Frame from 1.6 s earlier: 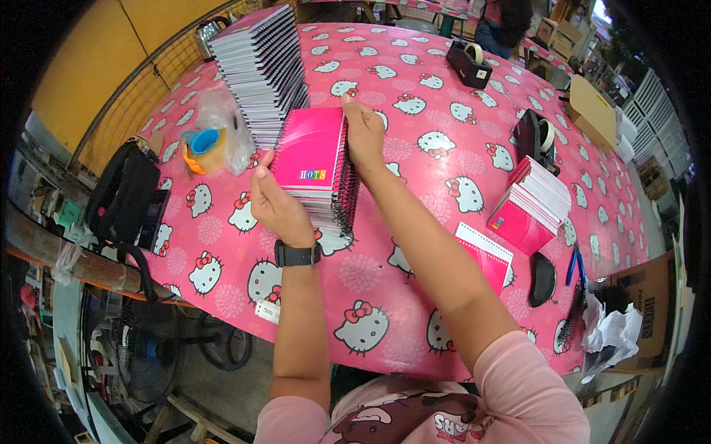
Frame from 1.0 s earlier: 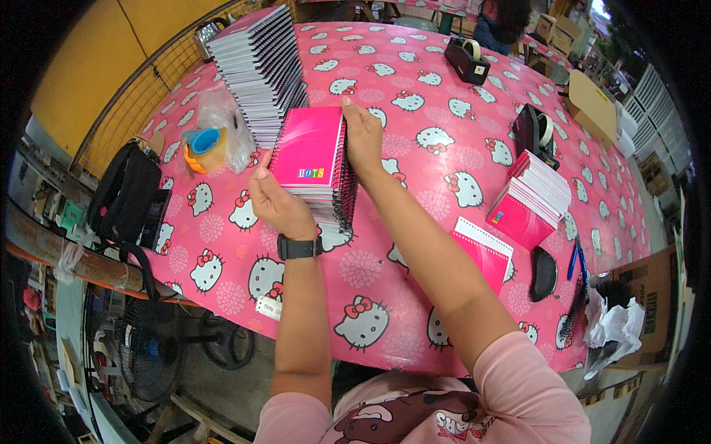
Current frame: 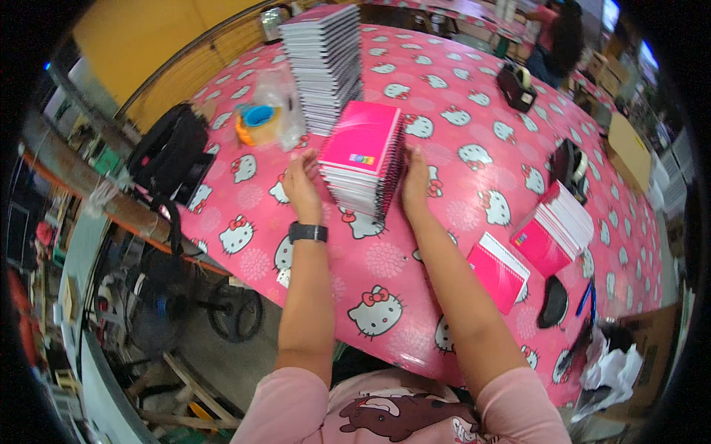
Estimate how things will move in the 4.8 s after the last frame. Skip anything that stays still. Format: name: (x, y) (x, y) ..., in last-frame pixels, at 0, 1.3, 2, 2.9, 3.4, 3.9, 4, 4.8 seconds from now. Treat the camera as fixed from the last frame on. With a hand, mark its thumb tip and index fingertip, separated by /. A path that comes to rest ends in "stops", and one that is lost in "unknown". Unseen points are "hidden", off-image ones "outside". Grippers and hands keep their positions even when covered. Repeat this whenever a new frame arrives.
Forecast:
left hand: (292, 157)/(303, 152) (201, 165)/(202, 161) (201, 166)/(203, 164) (207, 136)/(202, 121) (464, 283)/(480, 243) (465, 285)/(489, 226) (467, 286)/(492, 228) (498, 276)/(503, 245)
right hand: (419, 147)/(404, 144) (404, 164)/(403, 165) (404, 166)/(403, 165) (401, 165)/(404, 164) (498, 281)/(518, 257) (489, 297)/(516, 269) (490, 299)/(514, 271) (532, 277)/(533, 276)

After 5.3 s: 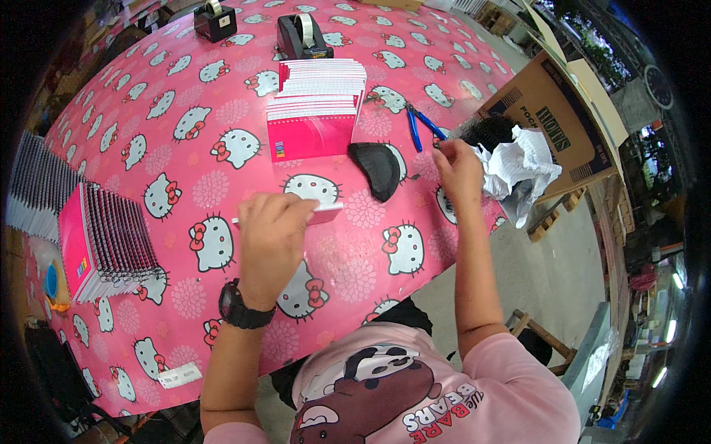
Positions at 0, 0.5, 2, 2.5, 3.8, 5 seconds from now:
pink notebook with punched pages: (306, 212) (310, 220) (276, 226) (274, 225) (318, 232) (311, 233)
black curved rubber pad: (378, 169) (378, 169) (378, 169) (360, 184) (352, 205) (321, 189)
black spiral binding coil: hidden (451, 175) (390, 233) (384, 249) (362, 236) (316, 218)
left hand: (307, 215)/(312, 202) (322, 222)/(323, 208) (352, 250)/(352, 231) (355, 252)/(346, 232) (312, 237)/(288, 210) (316, 226)/(294, 210)
right hand: (431, 156)/(438, 149) (455, 155)/(458, 144) (385, 192)/(376, 169) (370, 210)/(353, 163) (371, 217)/(339, 210) (303, 234)/(299, 203)

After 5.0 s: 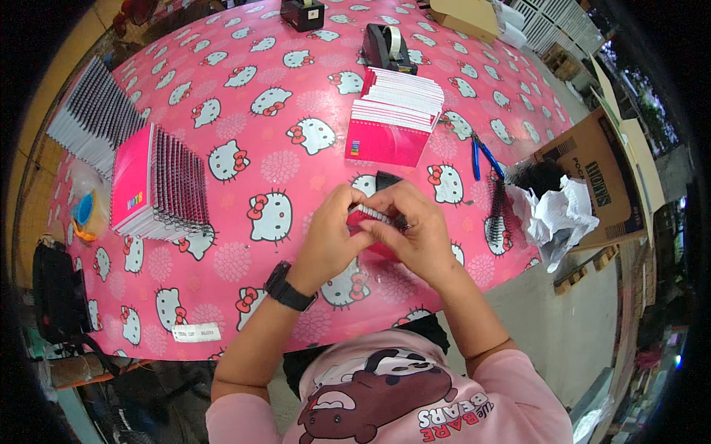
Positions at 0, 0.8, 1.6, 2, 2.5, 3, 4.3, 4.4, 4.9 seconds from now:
pink notebook with punched pages: (374, 230) (248, 270) (129, 177) (129, 171) stops
black spiral binding coil: (381, 218) (262, 239) (149, 173) (148, 162) stops
left hand: (377, 225)/(361, 205) (259, 248)/(230, 229) (101, 212)/(114, 184) (93, 225)/(90, 216) (85, 277)/(80, 262) (90, 291)/(75, 275) (92, 296)/(83, 282) stops
right hand: (367, 229)/(371, 200) (252, 249)/(249, 236) (160, 111)/(156, 122) (211, 105)/(211, 102) (220, 146)/(219, 136) (219, 153)/(216, 143) stops

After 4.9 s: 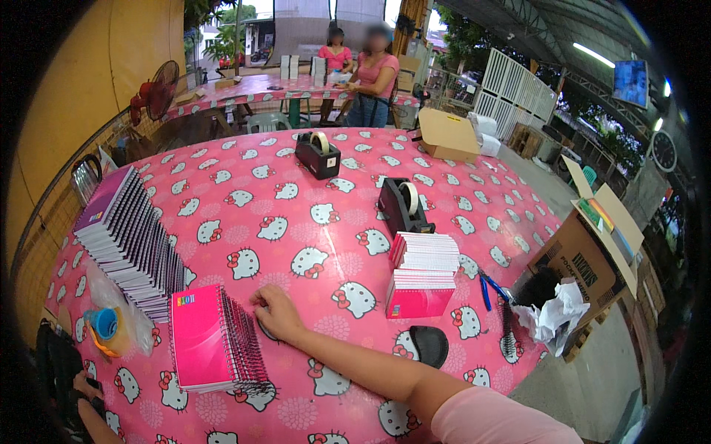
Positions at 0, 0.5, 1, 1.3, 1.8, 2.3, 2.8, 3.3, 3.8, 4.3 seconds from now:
left hand: (100, 399)/(88, 379) (100, 397)/(88, 378) (100, 398)/(87, 378) (101, 395)/(88, 375) (105, 388)/(86, 359) outside (452, 433)/(458, 423) (450, 435)/(451, 425) (450, 432)/(452, 421) (451, 395)/(452, 368)
right hand: (261, 308)/(257, 298) (261, 307)/(257, 298) (262, 306)/(258, 298) (262, 306)/(259, 298) (261, 306)/(259, 294) outside (439, 372)/(438, 369) (440, 384)/(441, 381) (436, 388)/(438, 384) (450, 420)/(449, 418)

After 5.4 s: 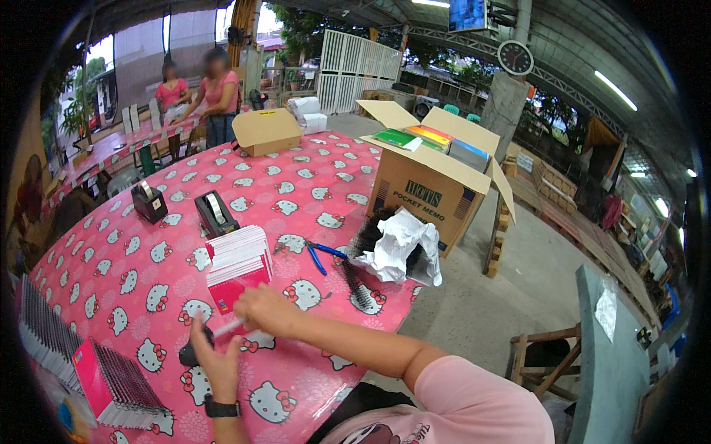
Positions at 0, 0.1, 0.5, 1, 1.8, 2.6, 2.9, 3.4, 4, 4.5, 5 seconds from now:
pink notebook with punched pages: (228, 330) (246, 339) (266, 343) (275, 342) (276, 343) (276, 349) (278, 348) (259, 358) (246, 359) (248, 357) (284, 359)
black curved rubber pad: (192, 349) (198, 343) (198, 343) (198, 343) (198, 343) (198, 343) (198, 343) (198, 343) (195, 347) (303, 313) (316, 326)
black spiral binding coil: hidden hidden hidden hidden (350, 274) (314, 324) (316, 326) (319, 335) (321, 350) (323, 355) (323, 356)
left hand: (232, 337)/(208, 321) (257, 346)/(243, 334) (259, 342)/(237, 328) (273, 349)/(279, 333) (274, 350)/(274, 343) (279, 349)/(273, 342) (280, 348)/(272, 342) (301, 351)/(293, 339) (304, 355)/(294, 344) (306, 358)/(295, 346) (296, 358)/(280, 347)
right hand: (249, 323)/(244, 313) (263, 334)/(259, 326) (280, 325)/(280, 323) (483, 263)/(465, 252) (353, 277)/(351, 271) (314, 331)/(307, 324) (310, 331)/(304, 325) (310, 340)/(318, 338) (209, 363)/(194, 325) (317, 329)/(301, 305) (331, 337)/(310, 323)

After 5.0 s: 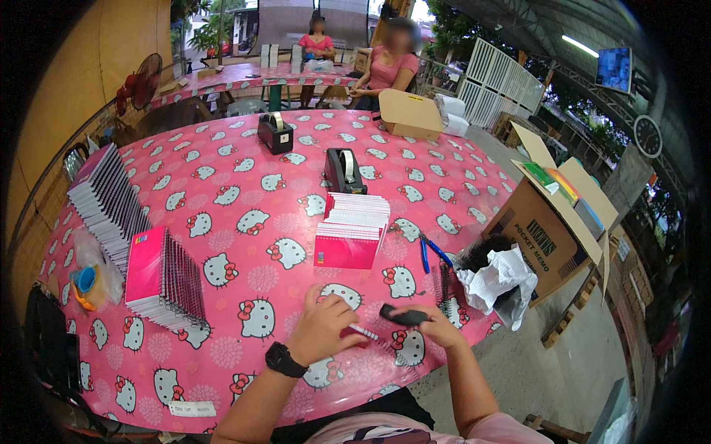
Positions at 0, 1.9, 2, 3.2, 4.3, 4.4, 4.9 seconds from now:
pink notebook with punched pages: (354, 333) (348, 327) (345, 326) (337, 326) (147, 261) (146, 265) (143, 267)
black curved rubber pad: (404, 316) (369, 315) (364, 317) (393, 309) stops
black spiral binding coil: (391, 346) (385, 336) (382, 335) (350, 312) (173, 256) (171, 259) (164, 262)
left hand: (367, 337)/(358, 320) (341, 327)/(329, 302) (341, 328)/(328, 305) (331, 323)/(323, 316) (136, 279)/(119, 276) (129, 278)/(116, 272) (111, 284)/(100, 270)
right hand: (410, 333)/(393, 311) (386, 318)/(365, 311) (372, 319)/(359, 309) (325, 324)/(333, 305) (171, 220)/(171, 207) (162, 217)/(160, 213) (170, 221)/(172, 209)

